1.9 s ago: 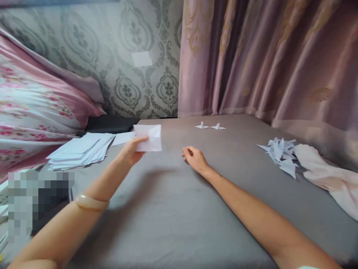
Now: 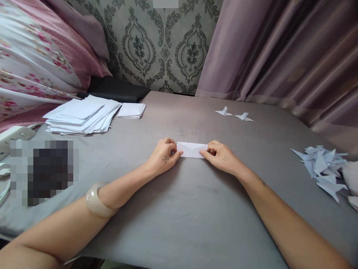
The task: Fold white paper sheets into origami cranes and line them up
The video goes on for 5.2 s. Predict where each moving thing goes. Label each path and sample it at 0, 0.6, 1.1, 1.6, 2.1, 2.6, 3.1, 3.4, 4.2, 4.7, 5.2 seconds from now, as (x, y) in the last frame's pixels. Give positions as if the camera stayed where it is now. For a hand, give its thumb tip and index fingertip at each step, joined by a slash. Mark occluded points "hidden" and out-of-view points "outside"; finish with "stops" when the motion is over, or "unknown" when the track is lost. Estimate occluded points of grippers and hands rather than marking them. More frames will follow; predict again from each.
left hand: (182, 152)/(177, 157) (180, 153)/(175, 155) (188, 158)/(193, 155) (192, 154)/(191, 157) (195, 147)/(194, 150) (188, 149)/(186, 153) (178, 159)/(190, 154) (184, 158)/(189, 158) (189, 154)/(185, 156) (186, 154)/(191, 157) (191, 159)/(189, 158)
right hand: (202, 151)/(207, 159) (202, 153)/(208, 158) (206, 155)/(196, 149) (206, 154)/(196, 148) (199, 144)/(199, 145) (195, 147)/(196, 156) (196, 151)/(198, 146) (199, 154)/(196, 157) (198, 153)/(202, 158) (200, 155)/(203, 156) (203, 155)/(193, 153)

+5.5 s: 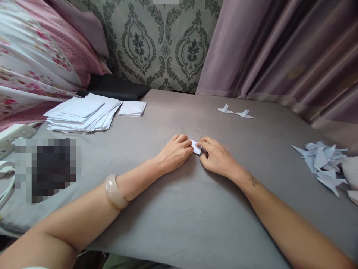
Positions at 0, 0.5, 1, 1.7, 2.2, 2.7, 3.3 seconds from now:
left hand: (193, 152)/(191, 153) (188, 149)/(187, 150) (186, 147)/(184, 151) (185, 148)/(182, 149) (179, 154)/(185, 156) (178, 155)/(181, 160) (179, 155)/(180, 161)
right hand: (206, 154)/(196, 148) (199, 151)/(196, 152) (199, 148)/(200, 153) (200, 148)/(203, 153) (199, 154)/(189, 152) (204, 156)/(197, 157) (208, 156)/(198, 155)

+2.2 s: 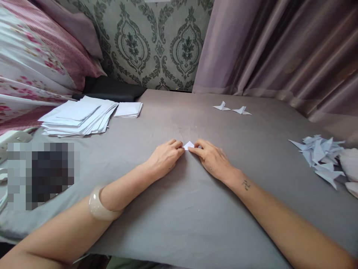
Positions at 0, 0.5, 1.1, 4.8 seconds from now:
left hand: (176, 153)/(183, 155) (175, 154)/(179, 159) (176, 155)/(178, 160) (208, 158)/(214, 157)
right hand: (197, 153)/(187, 151) (201, 155)/(195, 156) (205, 154)/(195, 153) unknown

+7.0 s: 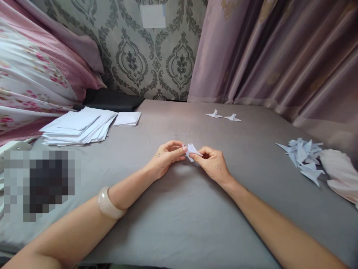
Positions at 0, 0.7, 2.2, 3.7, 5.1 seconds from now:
small white paper sheet: (192, 152) (193, 157) (184, 150) (185, 149) (187, 149)
left hand: (187, 148)/(184, 147) (196, 162)/(196, 151) (180, 150)/(174, 142) (186, 157)/(182, 159) (185, 155)/(183, 157)
right hand: (190, 154)/(196, 159) (200, 143)/(204, 154) (198, 153)/(196, 150) (196, 158)/(195, 161) (197, 157)/(200, 161)

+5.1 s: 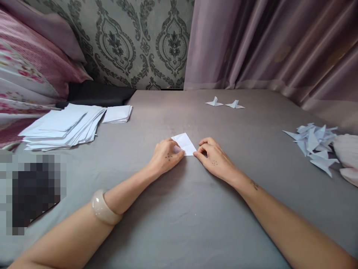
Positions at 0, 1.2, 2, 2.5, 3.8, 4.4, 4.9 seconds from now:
left hand: (183, 151)/(181, 153) (172, 153)/(179, 154) (182, 157)/(185, 160) (185, 163)/(187, 158) (186, 158)/(181, 161) (177, 152)/(182, 153) (185, 153)/(182, 155)
right hand: (196, 152)/(199, 157) (199, 160)/(184, 158) (200, 160)/(185, 159) (212, 160)/(197, 160) (194, 152)/(196, 152) (200, 150)/(193, 152) (198, 153)/(197, 157)

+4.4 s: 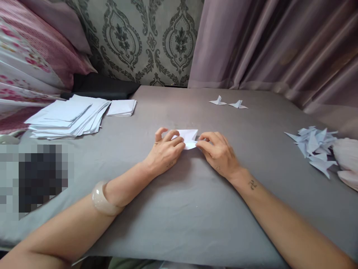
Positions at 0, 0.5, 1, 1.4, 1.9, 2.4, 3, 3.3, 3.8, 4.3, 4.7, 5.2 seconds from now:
left hand: (181, 146)/(185, 148) (188, 148)/(185, 150) (187, 145)/(186, 142) (182, 151)/(182, 145) (185, 145)/(185, 137) (190, 151)/(192, 151) (189, 153)/(193, 154) (189, 153)/(193, 154) (189, 153)/(193, 154) (189, 153)/(194, 154) (196, 153)/(193, 150) (198, 148)/(193, 151)
right hand: (204, 146)/(196, 148) (201, 149)/(200, 153) (202, 149)/(200, 151) (204, 154)/(193, 155) (201, 155)/(191, 152) (204, 156)/(193, 157) (204, 150)/(202, 148) (205, 149)/(203, 148) (209, 152)/(203, 149) (208, 149)/(199, 149) (208, 150)/(200, 148) (210, 145)/(204, 141)

